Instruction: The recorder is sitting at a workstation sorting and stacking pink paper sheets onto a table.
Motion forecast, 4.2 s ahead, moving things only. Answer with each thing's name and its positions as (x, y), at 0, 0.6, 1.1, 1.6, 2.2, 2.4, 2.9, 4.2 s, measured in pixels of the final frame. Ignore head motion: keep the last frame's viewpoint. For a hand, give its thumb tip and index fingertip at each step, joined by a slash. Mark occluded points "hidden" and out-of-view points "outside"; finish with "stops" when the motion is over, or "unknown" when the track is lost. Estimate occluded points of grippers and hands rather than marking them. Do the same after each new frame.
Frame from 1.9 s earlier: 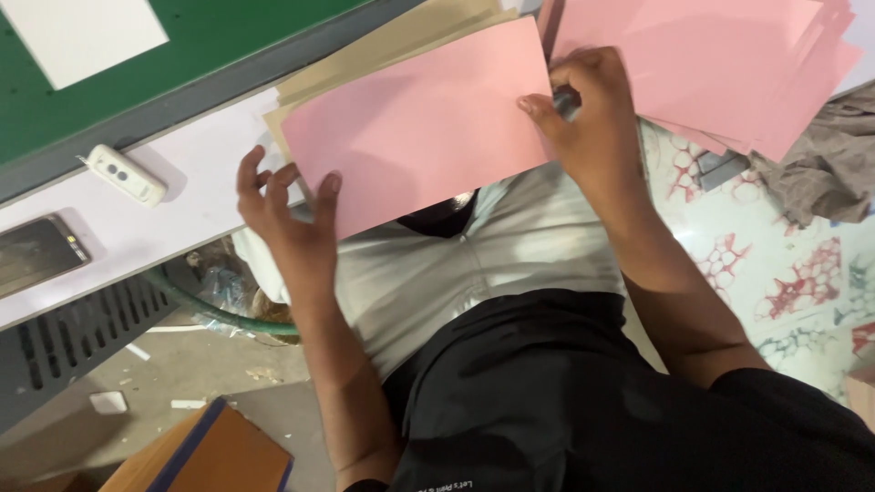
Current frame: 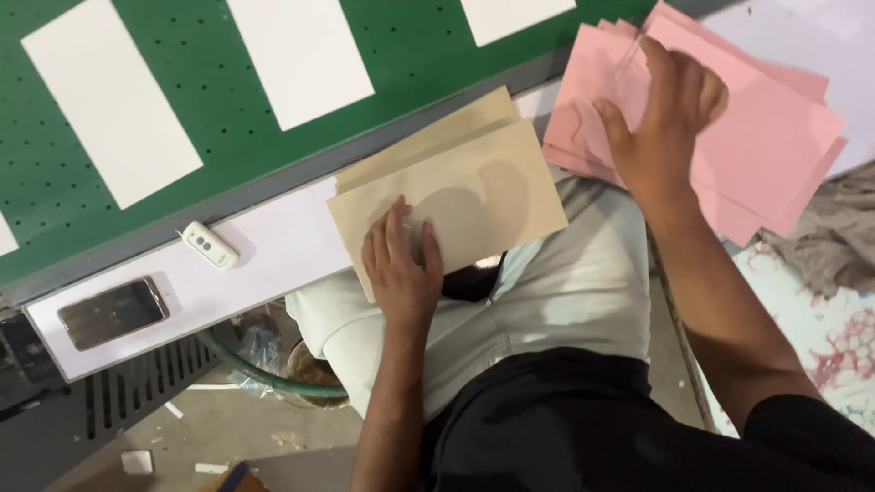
pink paper sheet: (738, 130) (698, 125) (698, 125) (698, 125) (698, 125) (698, 125) (698, 125) hidden
pink paper sheet: (517, 16) (524, 10) (536, 85) (439, 217) (438, 217) (437, 214) (440, 209) (631, 123)
left hand: (425, 224)/(398, 196) (428, 227)/(406, 201) (416, 222)/(388, 199) (360, 279)/(354, 276) (365, 288)/(356, 280) (363, 288)/(356, 273) (362, 285)/(344, 273) (429, 236)/(353, 211)
right hand: (588, 110)/(642, 39) (517, 29)/outside (593, 81)/(621, 71) (515, 185)/(521, 174) (517, 183)/(529, 168) (514, 189)/(524, 171) (512, 192)/(520, 166) (744, 127)/(844, 103)

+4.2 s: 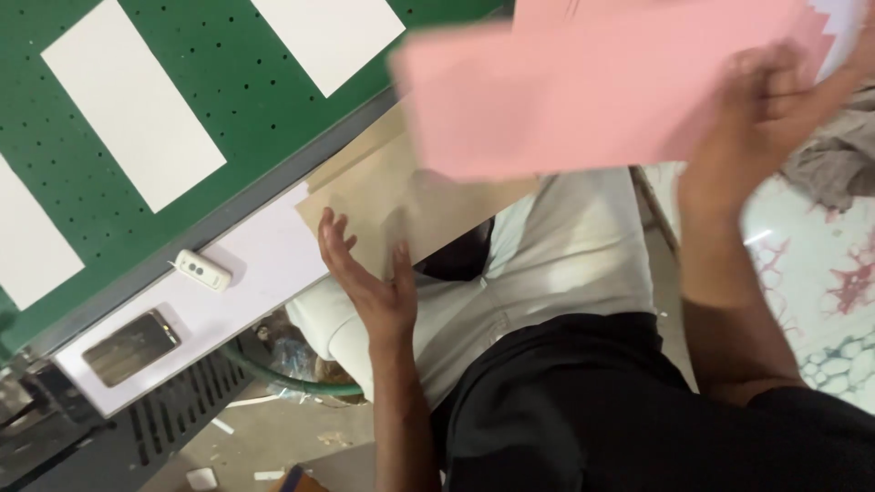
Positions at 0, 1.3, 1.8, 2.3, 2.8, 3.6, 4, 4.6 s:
pink paper sheet: (595, 96) (636, 107) (636, 107) (636, 107) (636, 107) (636, 107) (636, 107) hidden
pink paper sheet: (328, 34) (417, 208) (417, 229) (413, 223) (400, 223) (406, 218) (408, 215) (626, 134)
left hand: (403, 244)/(320, 233) (338, 270)/(341, 263) (358, 283)/(345, 279) (353, 287)/(335, 281) (346, 285)/(328, 280) (372, 261)/(322, 238) (379, 253)/(311, 250) (384, 265)/(348, 244)
right hand: (715, 81)/(822, 38) (533, 174)/(538, 171) (499, 206)/(517, 201) (501, 191)/(522, 185) (489, 195)/(510, 189) (418, 215)/(441, 140) (471, 199)/(516, 124) (670, 97)/(749, 49)

